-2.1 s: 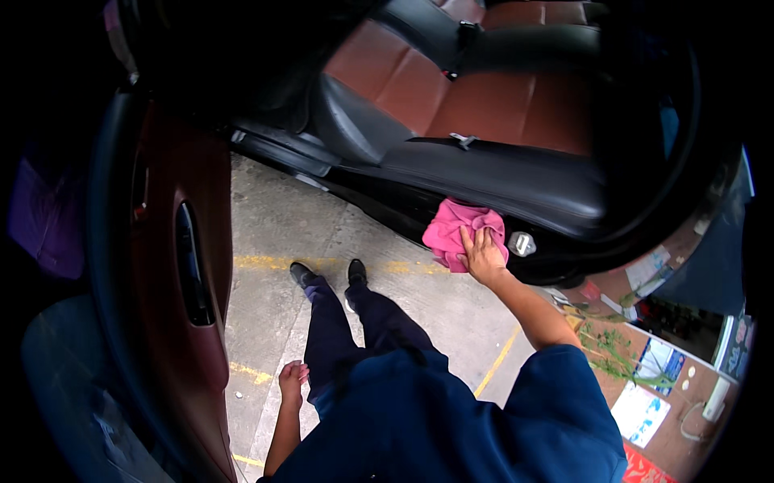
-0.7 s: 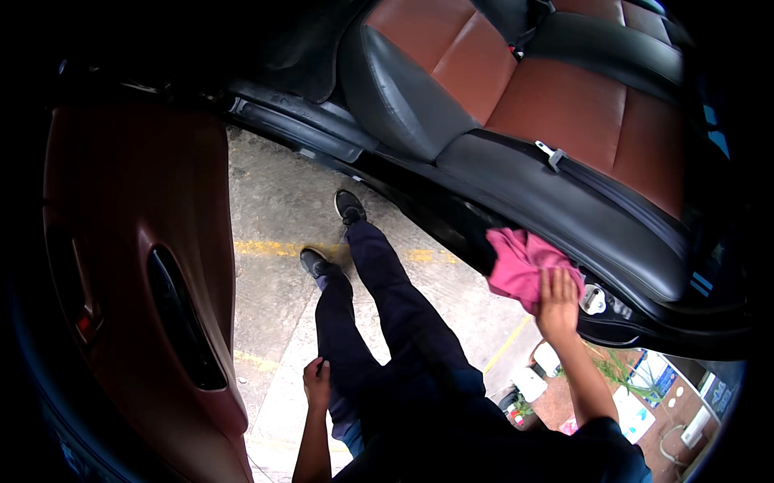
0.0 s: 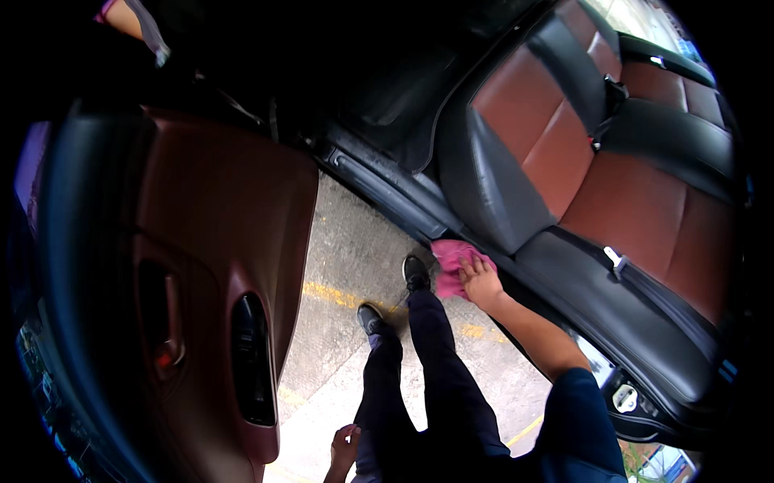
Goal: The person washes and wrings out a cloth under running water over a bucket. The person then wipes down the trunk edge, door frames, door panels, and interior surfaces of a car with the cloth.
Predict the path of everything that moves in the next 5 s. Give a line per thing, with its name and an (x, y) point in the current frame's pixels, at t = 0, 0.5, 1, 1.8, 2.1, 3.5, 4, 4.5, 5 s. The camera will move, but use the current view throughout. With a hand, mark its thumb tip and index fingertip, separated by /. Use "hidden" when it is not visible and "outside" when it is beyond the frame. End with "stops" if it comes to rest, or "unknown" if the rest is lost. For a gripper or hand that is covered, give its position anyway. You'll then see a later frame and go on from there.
pink cleaning cloth: (455, 263) (420, 207) (304, 115) (276, 4) (256, 24) (325, 169) (301, 285) (316, 234) (283, 348)
left hand: (358, 431)/(353, 426) (356, 412)/(348, 408) (384, 414)/(379, 406) (365, 391)/(361, 390) (363, 390)/(355, 388) (377, 450)/(371, 447) (366, 455)/(361, 452) (371, 458)/(364, 454) (355, 461)/(348, 457)
right hand: (465, 282)/(462, 268) (421, 222)/(419, 201) (309, 120)/(308, 94) (232, 45)/outside (219, 54)/(230, 11) (312, 187)/(315, 187) (297, 292)/(282, 291) (287, 255)/(294, 238) (276, 316)/(266, 314)

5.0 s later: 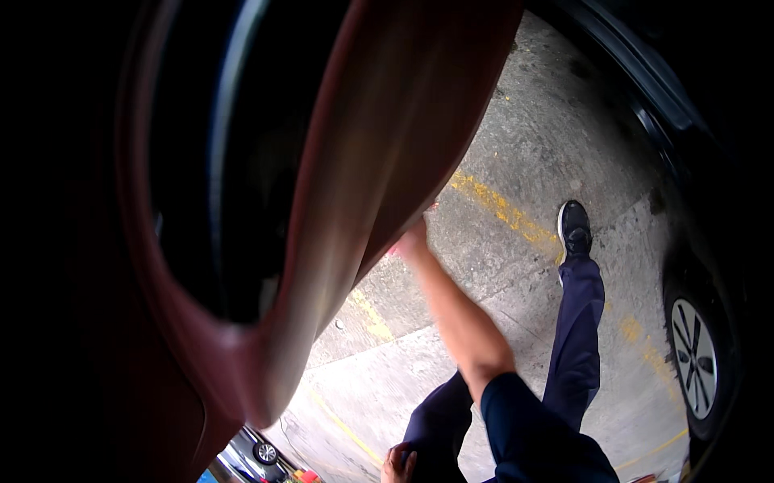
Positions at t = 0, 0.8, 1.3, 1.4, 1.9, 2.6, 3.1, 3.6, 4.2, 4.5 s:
pink cleaning cloth: (397, 248) (425, 393) (421, 235) (383, 233) (220, 429) outside hidden (157, 456) outside outside
left hand: (417, 454)/(409, 444) (415, 413)/(418, 400) (390, 434)/(384, 424) (383, 431)/(380, 424) (375, 439)/(374, 432) (361, 466)/(363, 465) (325, 455)/(330, 451) (344, 471)/(349, 466) outside outside
right hand: (406, 194)/(390, 189) (441, 394)/(426, 374) (433, 224)/(415, 216) (377, 219)/(374, 216) (224, 441)/(210, 413) outside unknown

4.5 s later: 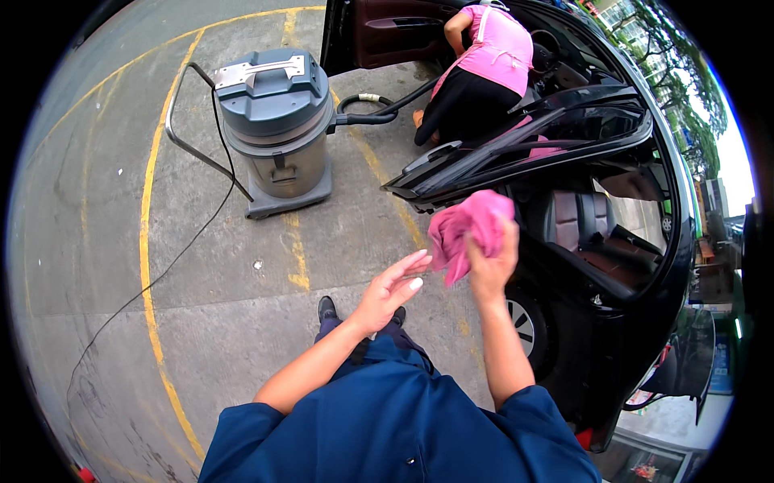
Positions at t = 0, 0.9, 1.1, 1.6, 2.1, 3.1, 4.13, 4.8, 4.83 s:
pink cleaning cloth: (468, 229) (383, 241) (356, 279) (434, 201) (429, 193) (514, 162) (662, 132) (642, 113) (643, 113)
left hand: (415, 281)/(422, 256) (341, 282)/(343, 276) (346, 274)/(363, 263) (388, 282)/(400, 266) (359, 300)/(367, 288) (334, 304)/(338, 296) (368, 295)/(366, 298) (426, 241)/(421, 244) (426, 244)/(422, 246)
right hand: (465, 236)/(493, 212) (381, 261)/(375, 239) (360, 293)/(366, 260) (437, 215)/(433, 199) (441, 204)/(430, 187) (524, 170)/(532, 158) (655, 120)/(663, 117) (646, 111)/(655, 110) (646, 108)/(655, 109)

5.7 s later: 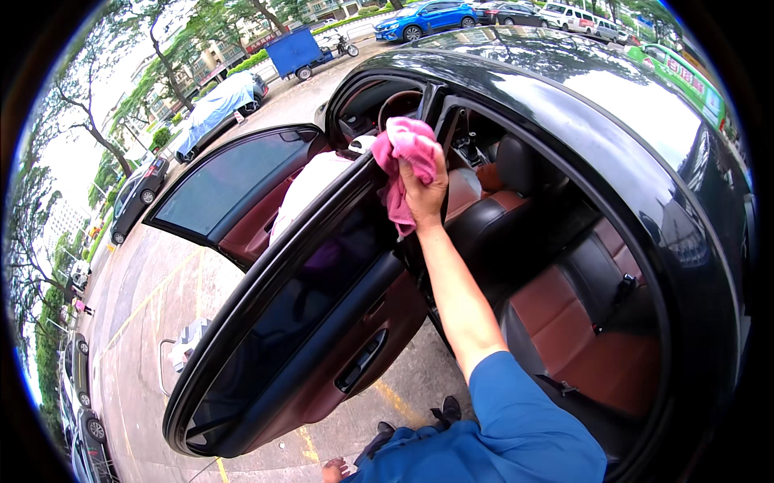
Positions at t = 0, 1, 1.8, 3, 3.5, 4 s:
pink cleaning cloth: (402, 159) (421, 373) (457, 461) hidden hidden hidden
left hand: (337, 461)/(339, 459) (382, 367)/(405, 363) (440, 424)/(454, 413) unknown
right hand: (395, 160)/(408, 145) (447, 348)/(424, 340) (462, 449)/(455, 439) unknown

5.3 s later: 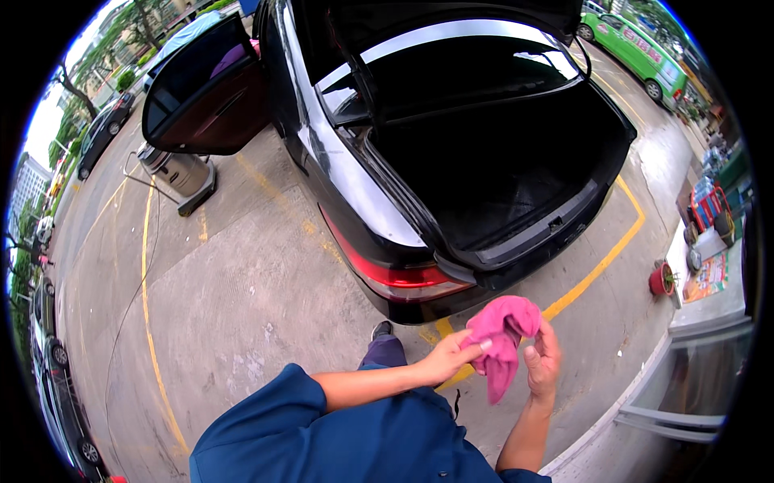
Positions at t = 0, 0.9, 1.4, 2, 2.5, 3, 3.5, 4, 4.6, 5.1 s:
pink cleaning cloth: (502, 336) (449, 281) (461, 301) (484, 283) (558, 242) (587, 210) (608, 183) (597, 209) (613, 201) (630, 201)
left hand: (484, 349)/(494, 336) (426, 343)/(431, 341) (461, 338)/(460, 339) (491, 335)/(488, 340) (516, 286)/(512, 293) (583, 270)/(577, 274) (582, 254)/(578, 257) (596, 233)/(591, 237) (617, 200)/(612, 202) (628, 198)/(624, 201)
right hand: (523, 353)/(526, 317) (448, 305)/(454, 287) (467, 298)/(479, 279) (469, 283)/(487, 281) (549, 242)/(560, 242) (579, 216)/(588, 214) (604, 182)/(608, 181) (590, 214)/(592, 211) (625, 208)/(611, 194) (630, 193)/(622, 196)

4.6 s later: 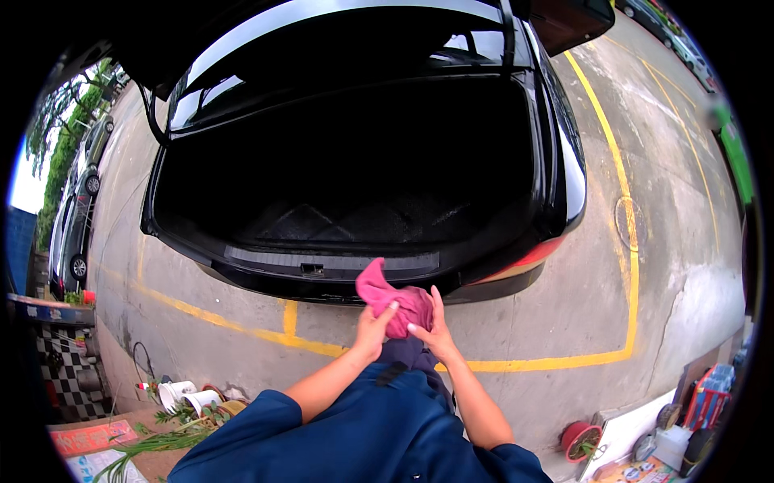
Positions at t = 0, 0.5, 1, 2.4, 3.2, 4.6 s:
pink cleaning cloth: (397, 302) (455, 328) (543, 334) (652, 166) (594, 73) outside
left hand: (395, 305)/(397, 302) (438, 320)/(445, 320) (545, 338)/(545, 329) (651, 164)/(647, 159) (581, 69)/(577, 72) (544, 74)/(544, 78)
right hand: (407, 328)/(427, 291) (466, 317)/(463, 311) (543, 350)/(552, 325) (660, 167)/(655, 157) (600, 65)/(590, 63) outside

